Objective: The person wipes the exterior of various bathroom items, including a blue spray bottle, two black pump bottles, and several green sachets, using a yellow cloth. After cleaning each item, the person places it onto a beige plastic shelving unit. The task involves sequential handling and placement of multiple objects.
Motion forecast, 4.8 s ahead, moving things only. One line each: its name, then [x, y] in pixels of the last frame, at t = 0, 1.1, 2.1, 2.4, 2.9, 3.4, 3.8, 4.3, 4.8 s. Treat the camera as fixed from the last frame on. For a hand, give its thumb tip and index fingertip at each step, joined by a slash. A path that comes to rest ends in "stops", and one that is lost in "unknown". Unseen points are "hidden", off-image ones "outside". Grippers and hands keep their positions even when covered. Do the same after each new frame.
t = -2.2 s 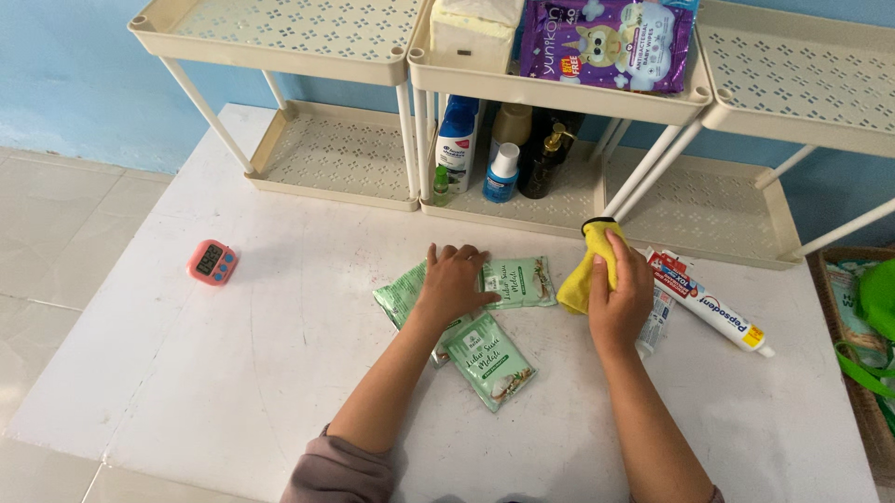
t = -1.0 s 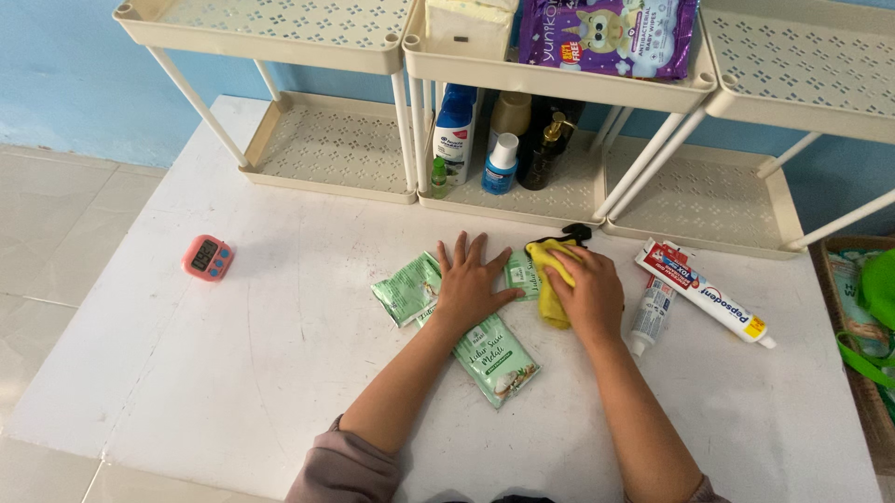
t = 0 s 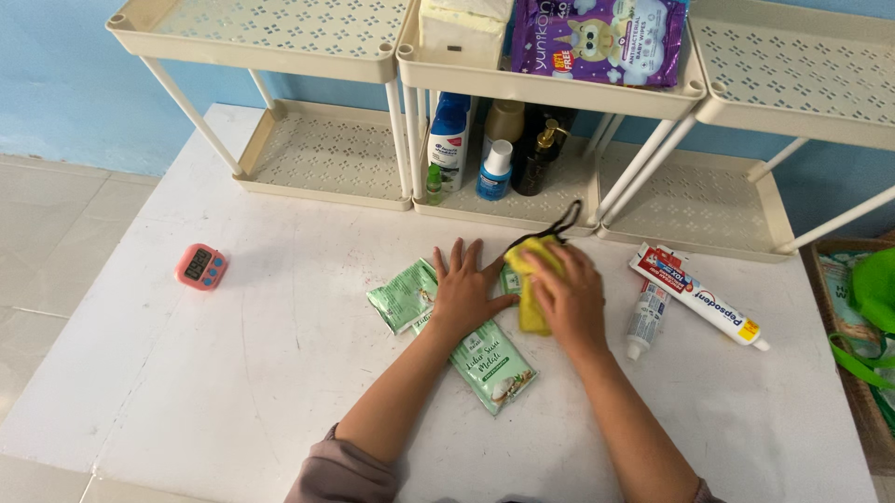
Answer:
yellow cloth with black trim: [533, 279] [582, 267] [526, 291] [555, 284] [560, 286] [560, 286] [573, 300] stops
green sachet: [510, 279] [524, 271] [526, 276] [527, 277] [518, 280] [521, 282] [527, 266] [536, 266] [540, 258]
left hand: [518, 300]/[502, 255] [506, 294]/[496, 252] [509, 303]/[510, 297] [511, 302]/[513, 296] [520, 305]/[511, 291] [510, 314]/[512, 298] [517, 275]/[510, 265] [527, 292]/[521, 245] [527, 281]/[523, 260]
right hand: [532, 279]/[529, 253] [597, 251]/[606, 233] [523, 286]/[527, 265] [559, 267]/[565, 244] [580, 256]/[596, 234] [556, 282]/[567, 248] [564, 294]/[575, 261] [556, 267]/[555, 255] [560, 263]/[570, 222]

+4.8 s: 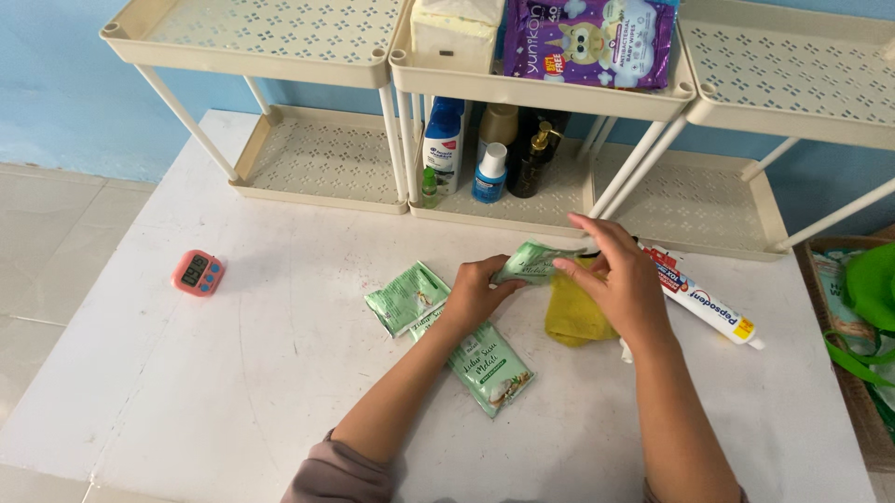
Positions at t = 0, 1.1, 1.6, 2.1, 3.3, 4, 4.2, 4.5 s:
yellow cloth with black trim: [576, 307] [576, 307] [576, 307] [576, 307] [584, 266] [556, 282] [549, 275] [540, 281]
green sachet: [536, 263] [557, 168] [555, 163] [565, 150] [566, 164] stops
green sachet: [491, 367] [491, 367] [491, 367] [491, 367] [511, 284] stops
left hand: [523, 285]/[519, 264] [519, 261]/[514, 220] [519, 262]/[513, 220] [516, 260]/[512, 226] [504, 298]/[475, 282] [509, 306]/[496, 267] stops
right hand: [556, 268]/[566, 226] [578, 146]/[571, 147] [574, 146]/[570, 126] [563, 177]/[568, 150] [587, 258]/[593, 231] [549, 273]/[555, 253] [538, 273]/[545, 250] [532, 274]/[539, 255]

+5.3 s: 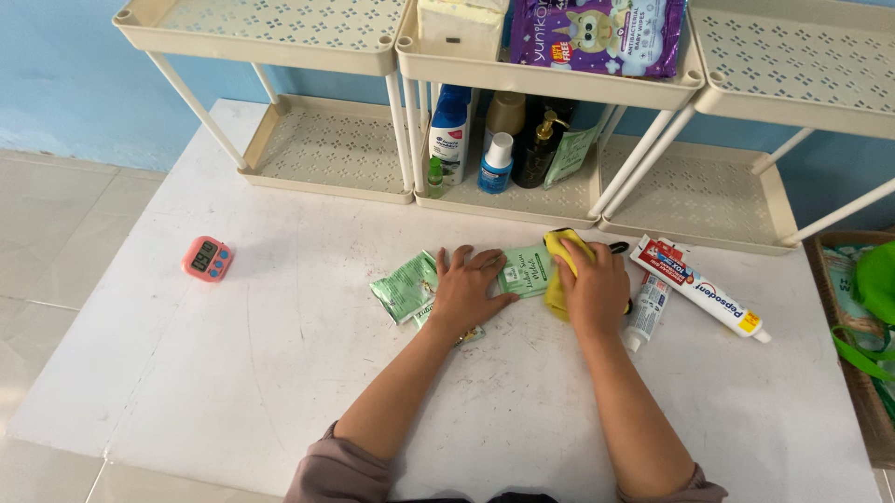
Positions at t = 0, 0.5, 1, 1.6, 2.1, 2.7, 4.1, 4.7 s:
yellow cloth with black trim: [564, 271] [550, 275] [532, 279] [551, 278] [576, 262] [566, 271] [570, 273] [573, 267]
green sachet: [522, 271] [517, 273] [509, 278] [519, 276] [530, 276] [531, 274] [584, 178] [578, 152]
left hand: [516, 301]/[502, 259] [517, 302]/[502, 259] [517, 302]/[503, 258] [521, 314]/[502, 263] [504, 263]/[510, 273] [507, 264]/[515, 280] [561, 195]/[553, 194] [563, 171]/[551, 175]
right hand: [557, 260]/[564, 240] [541, 266]/[550, 246] [527, 278]/[529, 253] [543, 269]/[550, 248] [571, 252]/[585, 235] [557, 262]/[568, 240] [565, 260]/[577, 244] [568, 254]/[574, 241]

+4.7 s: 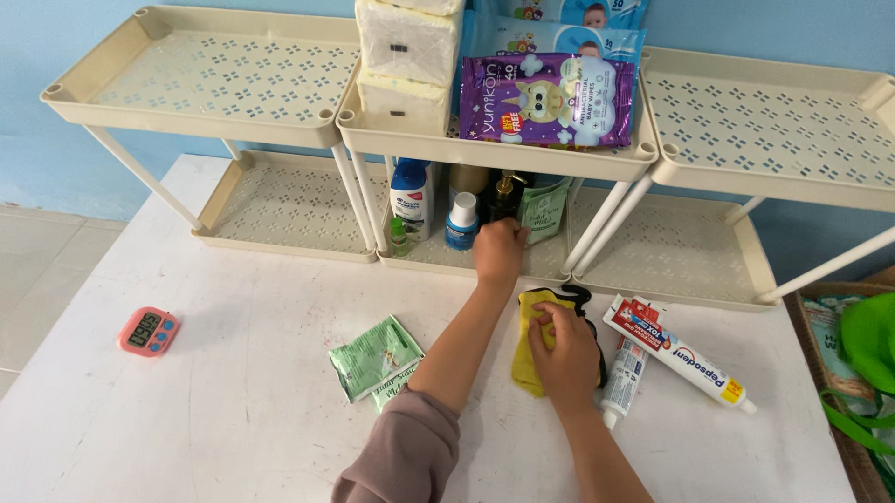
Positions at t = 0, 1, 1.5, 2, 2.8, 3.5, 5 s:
yellow cloth with black trim: [538, 337] [510, 339] [513, 351] [538, 340] [545, 336] [518, 346] [538, 343]
green sachet: [375, 356] [373, 355] [392, 352] [470, 332] [505, 330] [496, 335] [505, 336]
left hand: [529, 229]/[518, 233] [414, 341]/[403, 302] [398, 350]/[388, 325] [438, 339]/[438, 330] [481, 351]/[471, 314] [496, 367]/[478, 312] [496, 367]/[478, 313]
right hand: [533, 323]/[538, 308] [480, 368]/[484, 328] [508, 347]/[504, 311] [538, 326]/[549, 299] [547, 324]/[556, 304] [516, 345]/[513, 320] [540, 326]/[544, 310]

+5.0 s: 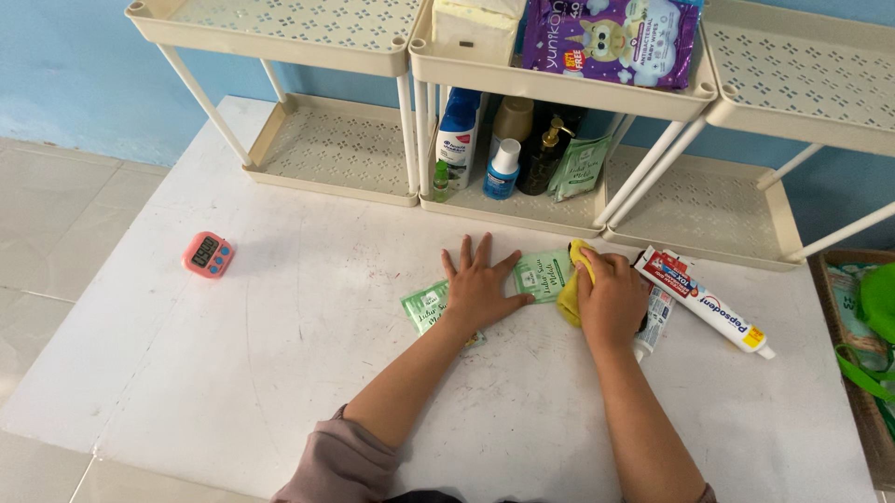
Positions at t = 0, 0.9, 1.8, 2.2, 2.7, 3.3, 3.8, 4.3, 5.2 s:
yellow cloth with black trim: [576, 281] [554, 283] [542, 283] [563, 297] [569, 302] [553, 287] [604, 264] [581, 283] [578, 306]
green sachet: [543, 275] [527, 274] [524, 279] [540, 275] [545, 273] [532, 275] [534, 252] [546, 274] [555, 253]
left hand: [534, 302]/[517, 253] [533, 302]/[519, 253] [534, 302]/[519, 253] [537, 303]/[519, 253] [535, 303]/[520, 251] [536, 302]/[518, 251] [516, 275]/[525, 270] [520, 295]/[525, 294] [529, 273]/[525, 238]
right hand: [579, 265]/[584, 250] [547, 276]/[551, 255] [535, 290]/[536, 266] [554, 286]/[557, 270] [564, 284]/[566, 283] [548, 281]/[547, 261] [608, 255]/[618, 237] [577, 264]/[581, 254] [558, 267]/[561, 265]

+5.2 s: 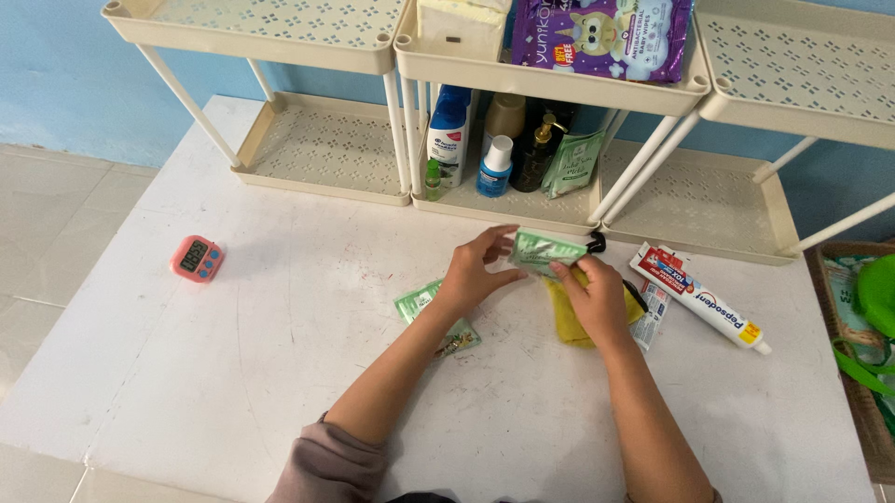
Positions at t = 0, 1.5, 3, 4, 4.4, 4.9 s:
yellow cloth with black trim: [571, 309] [571, 309] [593, 269] [569, 275] [560, 279] [528, 284]
green sachet: [547, 253] [581, 163] [575, 171] stops
green sachet: [431, 313] [431, 313] [498, 276] [528, 285] [524, 286] [509, 292]
left hand: [522, 273]/[517, 237] [557, 200]/[545, 198] [490, 277]/[477, 247] [521, 308]/[502, 262] stops
right hand: [551, 266]/[554, 264] [571, 265]/[569, 251] [594, 252]/[618, 238] [569, 264]/[573, 249] [559, 271]/[557, 253] [526, 283]/[524, 258]

